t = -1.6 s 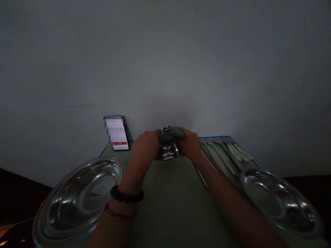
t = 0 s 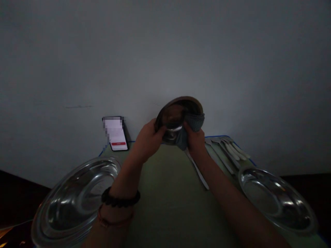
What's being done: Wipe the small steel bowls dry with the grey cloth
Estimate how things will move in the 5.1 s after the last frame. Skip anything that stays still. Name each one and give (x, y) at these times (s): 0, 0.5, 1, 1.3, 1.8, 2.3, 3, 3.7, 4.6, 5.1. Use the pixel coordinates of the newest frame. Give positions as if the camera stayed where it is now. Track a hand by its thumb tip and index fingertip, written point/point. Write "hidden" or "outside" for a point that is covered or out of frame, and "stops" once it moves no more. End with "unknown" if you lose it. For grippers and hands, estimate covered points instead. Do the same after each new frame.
small steel bowl: (177, 121) (167, 151) (165, 149) (165, 151) (166, 149) (167, 116) (164, 138) (160, 119) (160, 151) (157, 145)
grey cloth: (190, 128) (168, 137) (174, 135) (173, 135) (175, 129) (188, 122) (187, 120) (181, 124) (176, 134) (168, 126)
left hand: (164, 127)/(167, 126) (157, 143)/(156, 145) (150, 145)/(153, 146) (155, 144)/(155, 146) (156, 139)/(156, 147) (159, 122)/(159, 113) (154, 119)/(162, 112) (156, 122)/(146, 104) (156, 128)/(167, 128) (150, 124)/(160, 123)
right hand: (184, 122)/(183, 124) (175, 140)/(163, 133) (173, 138)/(168, 132) (173, 138)/(167, 133) (172, 133)/(171, 130) (182, 118)/(184, 111) (179, 119)/(182, 114) (176, 123)/(179, 118) (175, 124)/(172, 119) (166, 135)/(174, 108)

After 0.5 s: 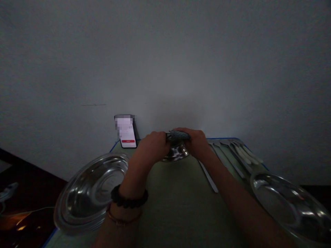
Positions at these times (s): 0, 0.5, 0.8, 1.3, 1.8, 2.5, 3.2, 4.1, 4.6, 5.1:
small steel bowl: (176, 149) (174, 148) (175, 150) (175, 148) (179, 115) (176, 136) (172, 117) (171, 149) (168, 143) (171, 142)
grey cloth: (178, 136) (183, 134) (182, 134) (185, 129) (199, 121) (199, 119) (192, 124) (186, 133) (179, 125) (187, 129)
left hand: (167, 141)/(165, 143) (160, 143)/(162, 144) (165, 142)/(164, 144) (166, 138)/(166, 145) (172, 120)/(171, 112) (168, 117)/(175, 110) (169, 120)/(160, 102) (168, 126)/(178, 127) (164, 121)/(173, 122) (167, 120)/(175, 120)
right hand: (185, 139)/(173, 132) (182, 137)/(178, 131) (182, 138)/(177, 133) (182, 133)/(181, 130) (194, 118)/(195, 111) (191, 118)/(194, 113) (187, 122)/(190, 118) (186, 123)/(183, 118) (177, 133)/(186, 107) (180, 129)/(185, 115)

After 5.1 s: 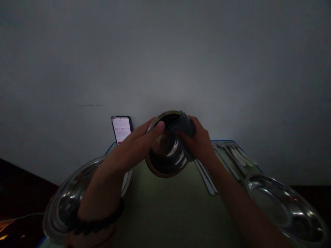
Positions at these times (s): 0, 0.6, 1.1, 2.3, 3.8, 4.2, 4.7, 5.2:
small steel bowl: (168, 144) (169, 144) (174, 119) (174, 119) (171, 119) (172, 133) (167, 119) (177, 127)
grey cloth: (184, 131) (183, 131) (181, 135) (191, 124) (190, 126) (192, 128) (183, 130) (193, 125)
left hand: (165, 123)/(172, 122) (167, 123)/(176, 122) (163, 116)/(156, 103) (168, 120)/(160, 106) (161, 117)/(159, 102) (166, 120)/(171, 112) (149, 115)/(154, 106) (164, 117)/(169, 107)
right hand: (177, 131)/(182, 118) (176, 133)/(184, 120) (177, 130)/(179, 127) (187, 126)/(191, 122) (185, 124)/(189, 121) (187, 123)/(190, 124) (177, 128)/(182, 126) (187, 122)/(193, 123)

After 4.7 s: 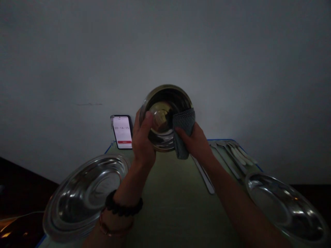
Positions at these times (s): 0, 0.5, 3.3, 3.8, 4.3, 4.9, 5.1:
small steel bowl: (166, 118) (177, 126) (174, 122) (167, 127) (160, 125) (169, 125) (172, 125)
grey cloth: (183, 129) (193, 124) (187, 126) (163, 139) (170, 134) (177, 132) (182, 131)
left hand: (148, 114)/(153, 105) (163, 116)/(168, 106) (161, 110)/(165, 107) (146, 110)/(153, 114) (140, 108)/(150, 114) (151, 109)/(159, 109) (156, 108)/(163, 104)
right hand: (177, 128)/(181, 125) (187, 121)/(193, 122) (172, 139)/(174, 122) (155, 154)/(147, 138) (172, 141)/(168, 134) (174, 135)/(185, 117) (177, 132)/(197, 113)

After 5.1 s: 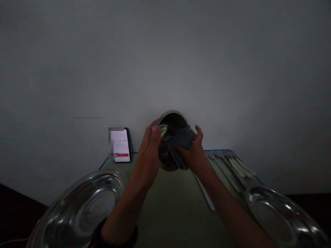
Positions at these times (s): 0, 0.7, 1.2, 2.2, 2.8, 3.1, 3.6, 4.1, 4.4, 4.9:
small steel bowl: (172, 140) (173, 157) (173, 178) (170, 171) (172, 173) (173, 168) (173, 166) stops
grey cloth: (180, 143) (186, 146) (178, 151) (173, 150) (174, 153) (175, 153) (178, 150) stops
left hand: (156, 125)/(162, 119) (167, 132)/(178, 132) (173, 143)/(182, 149) (164, 159)/(160, 162) (162, 160)/(164, 158) (162, 160)/(164, 156) (163, 160)/(163, 154) stops
right hand: (176, 144)/(195, 125) (179, 141)/(187, 139) (174, 147)/(176, 141) (181, 152)/(175, 148) (179, 151)/(178, 150) (181, 151)/(178, 150) (181, 151)/(180, 149) stops

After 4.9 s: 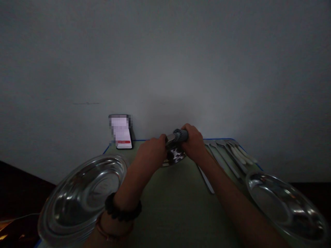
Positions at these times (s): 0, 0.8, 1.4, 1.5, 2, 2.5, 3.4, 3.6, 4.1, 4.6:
small steel bowl: (174, 152) (172, 150) (173, 150) (173, 150) (174, 150) (173, 150) (173, 151) (173, 151) (173, 151) (171, 158)
right hand: (181, 138)/(182, 135) (179, 138)/(185, 136) (180, 138)/(178, 132) (179, 138)/(177, 133) (179, 138)/(178, 134) (178, 139)/(179, 130) (179, 138)/(181, 136) (179, 138)/(182, 136) (178, 138)/(181, 135) (176, 139)/(177, 130)

